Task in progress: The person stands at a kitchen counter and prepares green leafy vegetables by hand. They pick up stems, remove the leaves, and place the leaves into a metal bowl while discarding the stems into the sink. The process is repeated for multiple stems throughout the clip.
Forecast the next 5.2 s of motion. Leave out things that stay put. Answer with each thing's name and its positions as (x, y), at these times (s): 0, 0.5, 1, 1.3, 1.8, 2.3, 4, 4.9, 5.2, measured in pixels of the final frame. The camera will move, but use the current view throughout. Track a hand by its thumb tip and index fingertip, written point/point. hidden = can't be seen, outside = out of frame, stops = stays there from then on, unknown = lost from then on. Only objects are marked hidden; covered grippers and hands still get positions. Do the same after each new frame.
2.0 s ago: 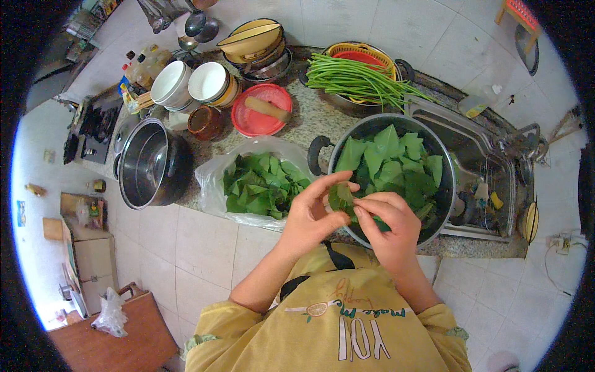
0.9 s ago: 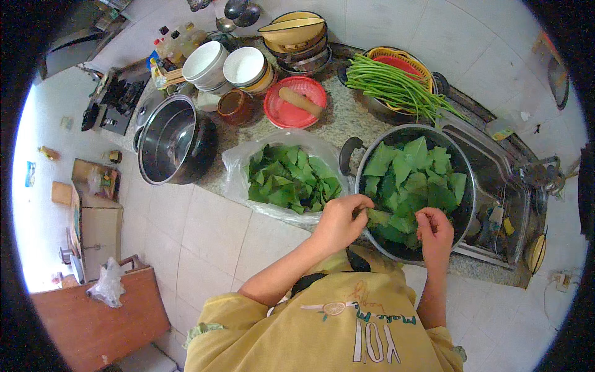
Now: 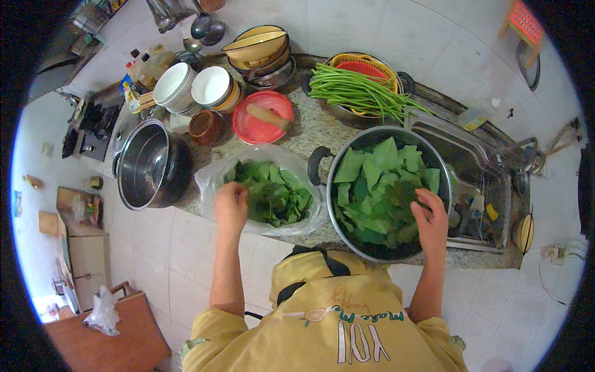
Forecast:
pointed triangular green leaf: hidden (317, 190) (335, 202) (337, 203) (336, 228) (342, 234) hidden hidden hidden
sprig of green leaves: hidden hidden hidden hidden hidden hidden (275, 184) (314, 193) (317, 189)
left hand: (242, 193)/(240, 187) (301, 186)/(300, 184) (315, 195)/(315, 191) (314, 198)/(313, 192) (318, 226)/(322, 222) (319, 235)/(332, 231) (265, 196)/(257, 200) (300, 212)/(304, 193) (309, 214)/(309, 188)
right hand: (414, 205)/(419, 191) (347, 218)/(348, 196) (357, 210)/(358, 207) (361, 212)/(363, 206) (367, 212)/(368, 197) (348, 228)/(351, 194) (399, 203)/(395, 195) (349, 207)/(347, 201) (364, 201)/(357, 200)

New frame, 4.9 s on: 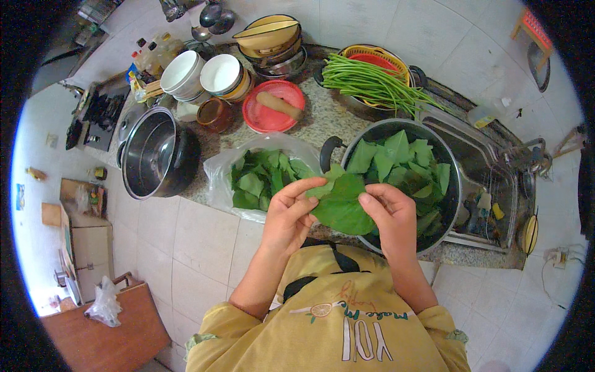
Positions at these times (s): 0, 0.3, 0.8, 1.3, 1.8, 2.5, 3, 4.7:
sprig of green leaves: (327, 183) (330, 179) (361, 187) (404, 202) (428, 199) (435, 223) (427, 239) (423, 240)
broad green leaf: (346, 206) (356, 202) (405, 214) (490, 195) (474, 207) (445, 199) (444, 216) (447, 213)
left hand: (312, 203)/(317, 183) (322, 204)/(322, 178) (346, 203)/(344, 192) (387, 210)/(387, 191) (428, 223)/(426, 211) (447, 221)/(446, 212) (445, 228)/(446, 222) (436, 220)/(432, 226)
right hand: (362, 198)/(360, 192) (377, 192)/(371, 191) (426, 221)/(420, 226) (498, 210)/(499, 200) (483, 222)/(489, 210) (450, 219)/(453, 209) (471, 211)/(464, 207) (483, 198)/(480, 192)

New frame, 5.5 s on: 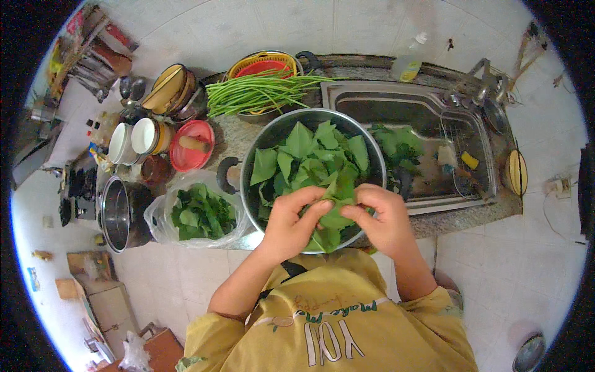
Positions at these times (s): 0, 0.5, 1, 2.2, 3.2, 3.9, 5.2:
sprig of green leaves: (335, 212) (310, 212) (338, 204) (301, 245) (314, 211) (299, 217) (273, 228)
left hand: (329, 205)/(332, 199) (300, 213)/(301, 203) (318, 213)/(323, 196) (308, 223)/(316, 218) (309, 218)/(301, 199) (297, 216)/(289, 206) (248, 201)/(253, 180)
right hand: (344, 213)/(348, 209) (411, 174)/(409, 167) (387, 175)/(393, 151) (439, 146)/(441, 139) (322, 200)/(324, 201) (308, 212)/(311, 206) (289, 252)/(272, 241)

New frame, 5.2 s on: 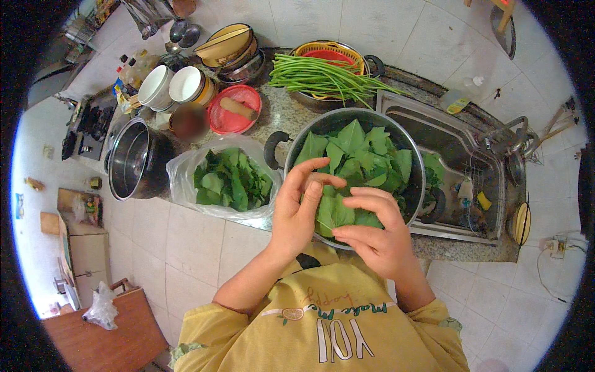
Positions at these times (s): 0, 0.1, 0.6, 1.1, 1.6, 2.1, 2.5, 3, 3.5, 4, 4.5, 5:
sprig of green leaves: (337, 214) (338, 215) (351, 217) (353, 224) (346, 227) (346, 218) (353, 233) (346, 227) (353, 231) (358, 224) (355, 206) (355, 200)
left hand: (320, 180)/(323, 160) (311, 185)/(322, 160) (329, 217)/(319, 171) (335, 225)/(313, 168) (306, 197)/(291, 163) (314, 215)/(330, 180) (337, 227)/(349, 215) (337, 205)/(343, 226) (354, 220)/(353, 217) (358, 238)/(360, 223) (353, 206)/(353, 196) (327, 189)/(332, 187)
right hand: (343, 241)/(337, 227) (351, 240)/(346, 233) (364, 241)/(373, 241) (376, 240)/(369, 242) (367, 246)/(369, 245) (372, 230)/(376, 223) (366, 224)/(363, 216) (360, 224)/(355, 218) (368, 228)/(372, 217) (394, 204)/(396, 201) (436, 196)/(437, 185) (369, 203)/(368, 192)

